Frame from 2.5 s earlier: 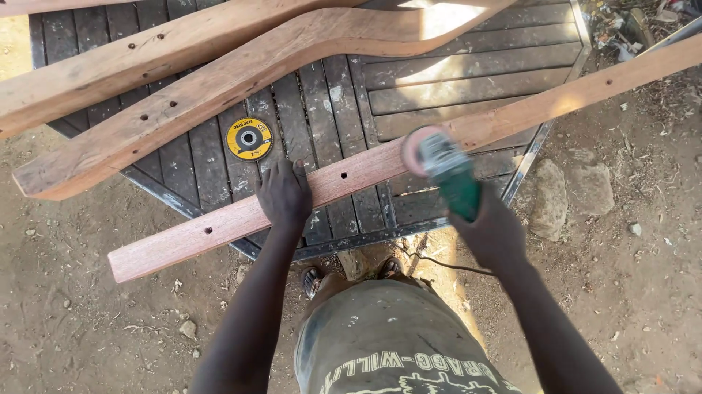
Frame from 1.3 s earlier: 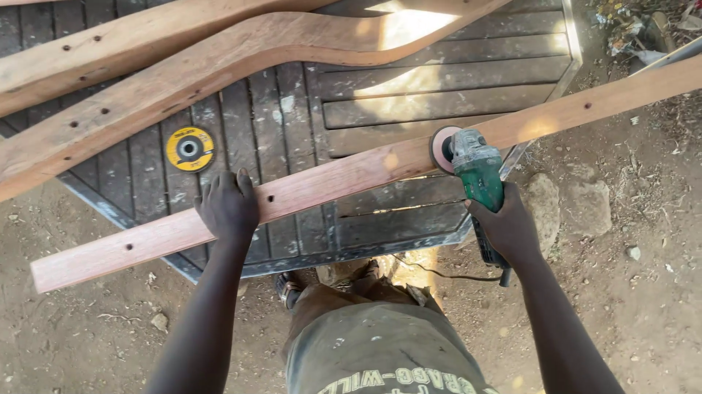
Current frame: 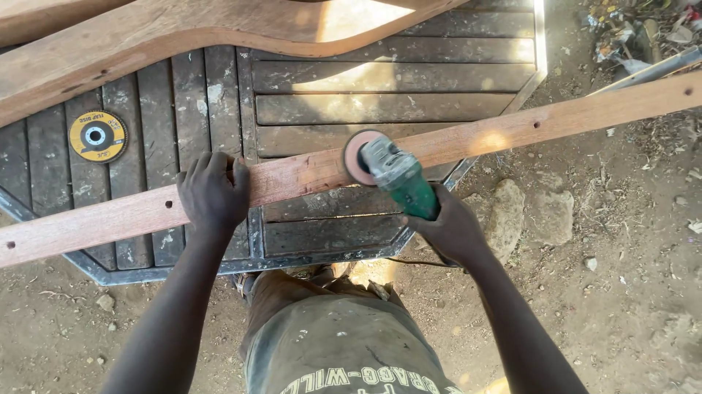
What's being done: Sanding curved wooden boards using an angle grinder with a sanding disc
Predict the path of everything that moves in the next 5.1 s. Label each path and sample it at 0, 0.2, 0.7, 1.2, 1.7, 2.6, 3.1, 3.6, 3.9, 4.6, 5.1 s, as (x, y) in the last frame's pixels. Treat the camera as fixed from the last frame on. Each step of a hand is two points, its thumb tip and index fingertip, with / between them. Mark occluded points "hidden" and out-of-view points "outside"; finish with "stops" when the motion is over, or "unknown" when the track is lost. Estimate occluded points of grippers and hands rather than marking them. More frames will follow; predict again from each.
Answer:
green angle grinder with sanding disc: (404, 184) (472, 166) (550, 163) (381, 216) (553, 185) (431, 229) (359, 252) (402, 219) (347, 225) (338, 230) (389, 222)
left hand: (242, 159)/(234, 169) (237, 160)/(232, 170) (237, 169)/(233, 172) (239, 160)/(234, 170) (235, 162)/(231, 173) (229, 158)/(224, 169) (216, 159)/(218, 172) (212, 159)/(207, 170) stops
right hand: (399, 223)/(423, 191) (454, 199)/(484, 180) (526, 193)/(554, 186) (381, 252)/(403, 210) (527, 204)/(566, 199) (407, 254)/(432, 247) (357, 299)/(377, 254) (380, 241)/(405, 232) (334, 262)/(364, 231) (328, 271)/(358, 231) (370, 248)/(393, 230)

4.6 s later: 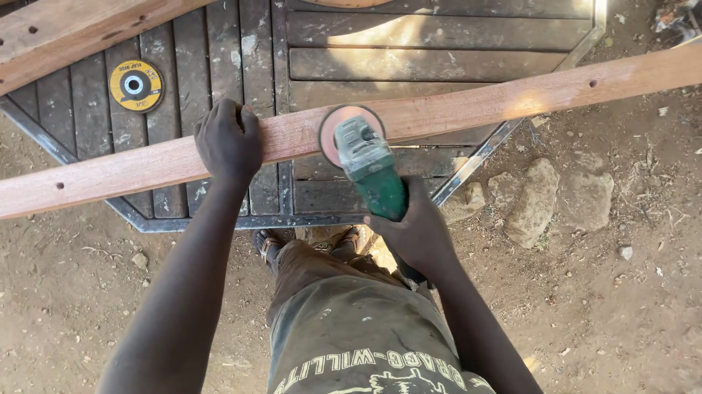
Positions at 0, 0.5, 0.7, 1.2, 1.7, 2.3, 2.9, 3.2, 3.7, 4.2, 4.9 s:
green angle grinder with sanding disc: (375, 178) (427, 175) (407, 163) (429, 125) (428, 125) (401, 143) (550, 115) (453, 156) (518, 162) (534, 220) (429, 234)
long curved wooden board with holes: (356, 125) (351, 125) (350, 126) (352, 124) (349, 124) (351, 124) (347, 126) (349, 128) (347, 128) (346, 128) (287, 140)
left hand: (246, 108)/(242, 117) (248, 107)/(243, 120) (248, 106)/(243, 117) (249, 104)/(241, 117) (248, 107)/(242, 116) (251, 108)/(244, 119) (245, 107)/(243, 122) (246, 109)/(242, 120) (246, 107)/(241, 118) (355, 150)/(365, 102) (236, 169)/(245, 119)
right hand: (365, 218)/(395, 183) (407, 200)/(430, 185) (397, 197)/(415, 169) (411, 149)/(432, 139) (413, 147)/(432, 137) (396, 176)/(412, 145) (524, 137)/(555, 129) (438, 182)/(465, 163) (492, 187)/(526, 173) (521, 221)/(524, 226) (396, 242)/(420, 242)

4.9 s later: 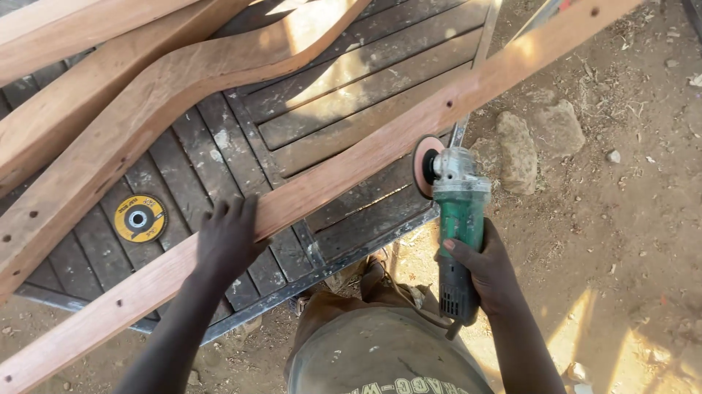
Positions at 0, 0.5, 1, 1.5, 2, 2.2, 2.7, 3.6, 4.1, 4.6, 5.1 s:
green angle grinder with sanding disc: (460, 219) (399, 191) (552, 118) (453, 173) (575, 104) (489, 141) (540, 128) (598, 64) (440, 131) (594, 58) (670, 36)
long curved wooden board with holes: (296, 198) (261, 222) (265, 219) (270, 215) (266, 219) (264, 220) (262, 222) (265, 219) (265, 221) (266, 220) (271, 219)
left hand: (265, 243)/(254, 198) (296, 223)/(275, 194) (335, 196)/(318, 169) (334, 194)/(321, 167) (338, 198)/(319, 172) (341, 195)/(319, 167) (342, 195)/(319, 169) (348, 193)/(320, 167) (341, 196)/(320, 167) (350, 193)/(321, 169) (351, 196)/(323, 169)
right hand: (437, 239)/(455, 229) (386, 220)/(418, 186) (530, 148)/(570, 125) (456, 201)/(473, 171) (557, 126)/(595, 107) (477, 174)/(503, 144) (526, 160)/(556, 128) (582, 96)/(613, 77) (446, 166)/(455, 127) (581, 90)/(605, 69) (644, 69)/(675, 40)

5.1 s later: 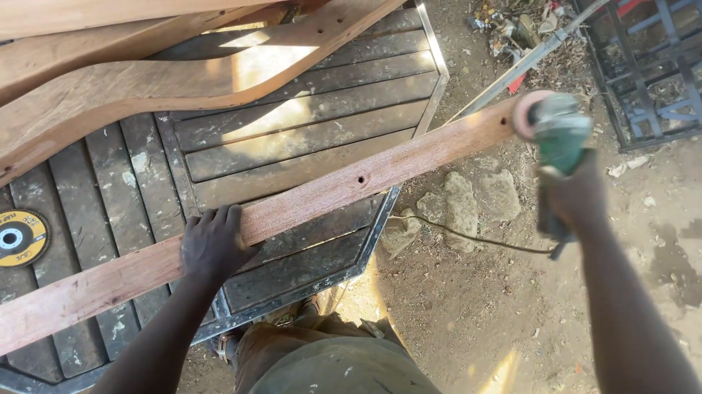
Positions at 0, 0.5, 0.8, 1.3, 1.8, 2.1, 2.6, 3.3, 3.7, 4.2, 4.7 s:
green angle grinder with sanding disc: (560, 151) (564, 155) (536, 171) (580, 160) (520, 173) (589, 148) (504, 186) (510, 168) (603, 140) (449, 168) (545, 122)
right hand: (539, 175)/(565, 155) (545, 179)/(571, 163) (518, 196)/(540, 186) (560, 177)/(587, 167) (510, 206)/(533, 186) (568, 169)/(596, 157) (499, 217)/(517, 188) (504, 201)/(525, 171) (579, 150)/(612, 149) (449, 198)/(469, 164) (529, 142)/(551, 143)

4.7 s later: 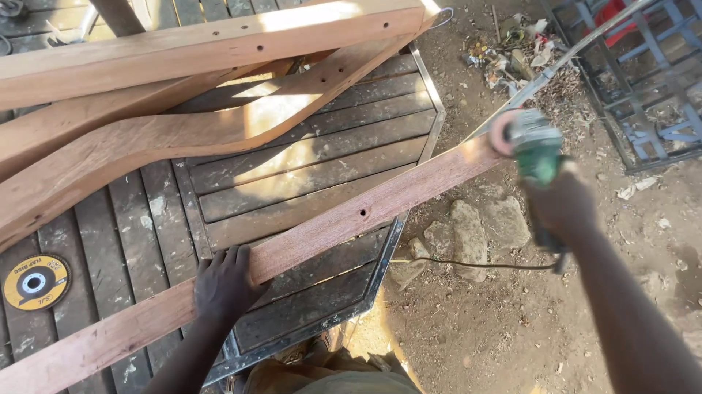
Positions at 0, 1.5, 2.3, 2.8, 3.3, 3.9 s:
green angle grinder with sanding disc: (539, 161) (412, 240) (221, 343) (168, 388) outside outside
long curved wooden board with holes: (175, 306) (176, 309) (174, 313) (157, 321) (160, 314) (194, 319)
left hand: (271, 284)/(247, 256) (263, 286)/(245, 251) outside/(4, 373) outside (101, 374)/(82, 334) outside/(92, 374)
right hand: (525, 180)/(547, 180) (403, 276)/(427, 239) (199, 378)/(243, 331) outside/(199, 377) outside outside/(332, 392)

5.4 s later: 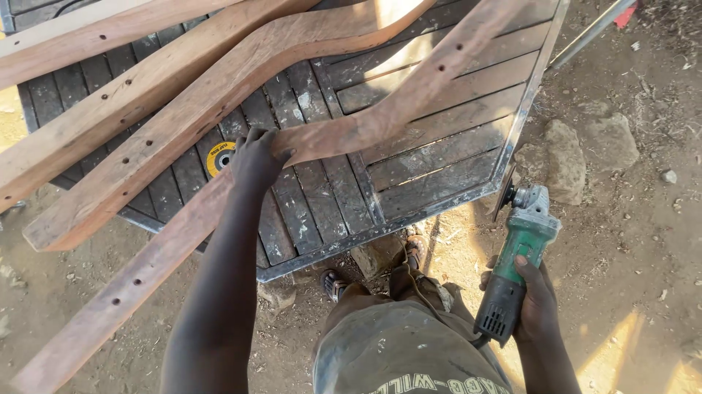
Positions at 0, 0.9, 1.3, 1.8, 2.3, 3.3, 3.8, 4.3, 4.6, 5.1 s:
green angle grinder with sanding disc: (520, 254) (507, 227) (511, 204) (525, 178) (440, 208) (188, 351) (343, 219) (265, 302) (354, 218) (313, 248)
long curved wooden board with holes: (294, 142) (303, 146) (335, 136) (388, 100) (347, 141) (276, 204) (275, 192) (264, 190) (268, 186) (310, 147)
left hand: (293, 151)/(279, 132) (284, 208)/(258, 185) (323, 195)/(296, 170) (369, 145)/(359, 120) (280, 260)/(253, 245) (145, 387)/(174, 336) (185, 323)/(187, 322) (176, 329)/(180, 327) (177, 331)/(182, 334) (179, 330)/(191, 337)
right hand: (518, 259)/(511, 254) (508, 228)/(499, 227) (513, 207)/(505, 207) (527, 180)/(512, 186) (437, 216)/(432, 209) (199, 386)/(205, 329) (333, 244)/(357, 214) (276, 331)/(279, 282) (346, 249)/(367, 207) (319, 271)/(323, 225)

